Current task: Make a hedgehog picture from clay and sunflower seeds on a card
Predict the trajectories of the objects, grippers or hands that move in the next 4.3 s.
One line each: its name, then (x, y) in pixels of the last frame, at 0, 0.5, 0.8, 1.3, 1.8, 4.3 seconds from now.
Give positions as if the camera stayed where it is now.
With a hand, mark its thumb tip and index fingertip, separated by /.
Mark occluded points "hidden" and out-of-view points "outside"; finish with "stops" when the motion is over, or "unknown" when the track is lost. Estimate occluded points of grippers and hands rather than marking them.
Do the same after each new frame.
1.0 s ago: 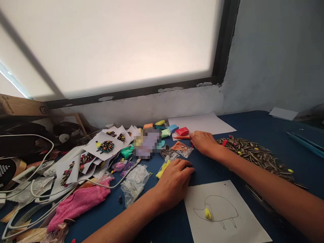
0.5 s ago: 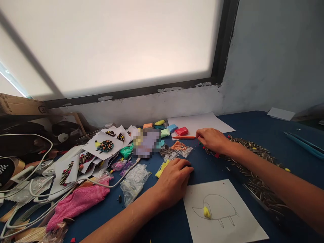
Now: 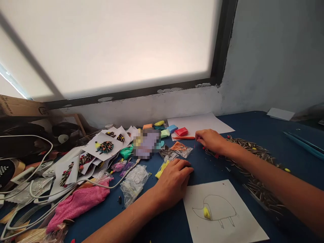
small red clay piece: (204, 148) (205, 154) (204, 153) (209, 142) hidden hidden
right hand: (194, 144)/(193, 139) (196, 146)/(196, 142) (194, 149)/(193, 145) (204, 141)/(203, 139) (204, 147)/(204, 143) unknown

